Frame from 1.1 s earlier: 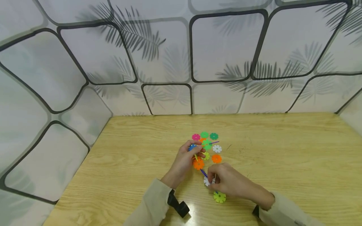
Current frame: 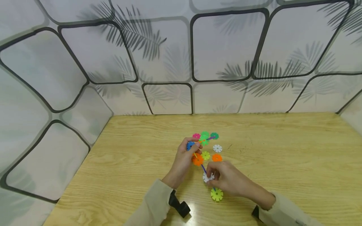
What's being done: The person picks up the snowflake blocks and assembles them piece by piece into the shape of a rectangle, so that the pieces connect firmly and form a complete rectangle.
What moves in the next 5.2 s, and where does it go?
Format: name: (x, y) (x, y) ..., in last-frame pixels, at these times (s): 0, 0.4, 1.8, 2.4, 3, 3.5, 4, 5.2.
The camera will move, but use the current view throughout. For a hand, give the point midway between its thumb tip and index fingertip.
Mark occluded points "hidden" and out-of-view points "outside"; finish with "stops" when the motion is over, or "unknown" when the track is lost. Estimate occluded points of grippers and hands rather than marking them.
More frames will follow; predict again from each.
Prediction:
left hand: (199, 142) (199, 142) (200, 141) (200, 142) (204, 151) (198, 154) (194, 155) (199, 152)
right hand: (206, 182) (206, 182) (206, 180) (206, 178) (206, 179) (213, 168) (223, 141) (217, 133)

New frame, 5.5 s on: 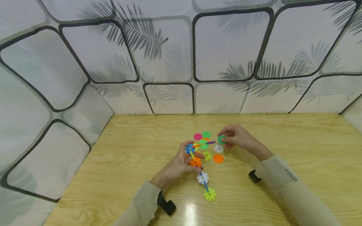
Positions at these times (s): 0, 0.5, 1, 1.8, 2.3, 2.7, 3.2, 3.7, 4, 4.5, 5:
teal snowflake block: (222, 140) (220, 144) (221, 145) (221, 145) (220, 145) (218, 145) stops
left hand: (197, 154) (196, 155) (197, 154) (199, 146) (203, 142) (202, 143) (201, 145) (202, 146) stops
right hand: (219, 138) (219, 142) (220, 142) (219, 142) (218, 142) (217, 142) stops

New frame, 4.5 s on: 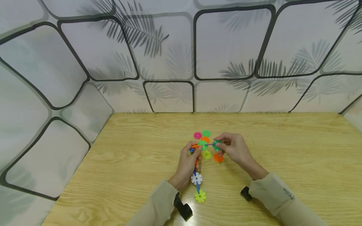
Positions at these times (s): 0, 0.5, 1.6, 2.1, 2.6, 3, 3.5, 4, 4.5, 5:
multicolored snowflake block chain: (197, 163) (196, 162) (196, 160) (197, 157) (197, 160) (196, 160) (197, 160) (202, 170) (207, 186) (211, 185)
teal snowflake block: (217, 146) (217, 145) (218, 143) (222, 140) (223, 140) (223, 140) (224, 138) (220, 139) (206, 146) (201, 148)
left hand: (203, 145) (203, 146) (202, 146) (197, 133) (196, 137) (196, 138) (196, 141) (197, 154) (194, 169) (195, 179)
right hand: (214, 143) (215, 142) (214, 141) (220, 137) (222, 138) (223, 137) (224, 136) (220, 136) (207, 141) (201, 144)

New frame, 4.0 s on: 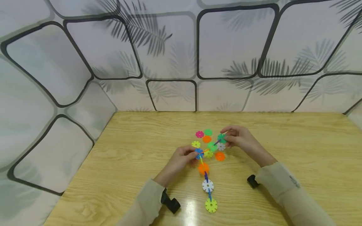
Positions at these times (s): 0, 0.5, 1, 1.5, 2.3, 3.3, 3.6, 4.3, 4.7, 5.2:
multicolored snowflake block chain: (204, 169) (208, 184) (212, 183) (212, 186) (213, 186) (215, 186) (216, 185) stops
teal snowflake block: (222, 138) (208, 145) (203, 146) stops
left hand: (199, 153) (196, 167) (197, 177) (197, 178) (198, 177) (202, 170) (203, 165) (201, 159) stops
right hand: (222, 135) (209, 140) (203, 143) (204, 145) (205, 145) (205, 146) (205, 146) (203, 147) (205, 146) (220, 136)

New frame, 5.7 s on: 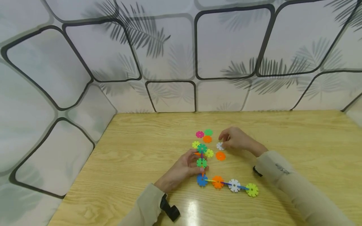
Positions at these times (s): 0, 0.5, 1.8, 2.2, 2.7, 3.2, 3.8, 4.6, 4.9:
white snowflake block: (220, 146) (221, 145) (210, 148) (209, 149) stops
left hand: (204, 160) (204, 161) (202, 153) (202, 153) (203, 155) (203, 156) (203, 151) stops
right hand: (220, 143) (221, 145) (210, 151) stops

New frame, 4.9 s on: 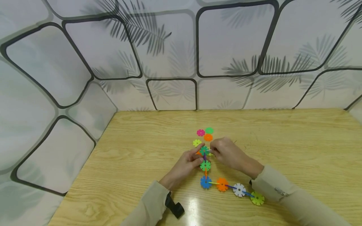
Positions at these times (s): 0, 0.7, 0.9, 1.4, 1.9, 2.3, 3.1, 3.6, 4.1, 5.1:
teal snowflake block: (205, 151) (202, 150) (202, 150) (202, 151) (201, 152) (201, 154) (200, 155) (201, 157) (201, 157) (198, 158)
white snowflake block: (210, 150) (209, 150) (209, 150) (208, 151) (208, 152) (208, 153) (207, 154) (206, 155) (206, 156) (204, 157)
orange snowflake block: (221, 156) (221, 156) (221, 154) (222, 154) (223, 149) (218, 152) (216, 153) (215, 154) (215, 155) (212, 158)
right hand: (211, 152) (221, 148) (221, 152) (223, 153) (222, 148) (217, 150) (214, 151) (214, 152) (214, 153) (221, 137)

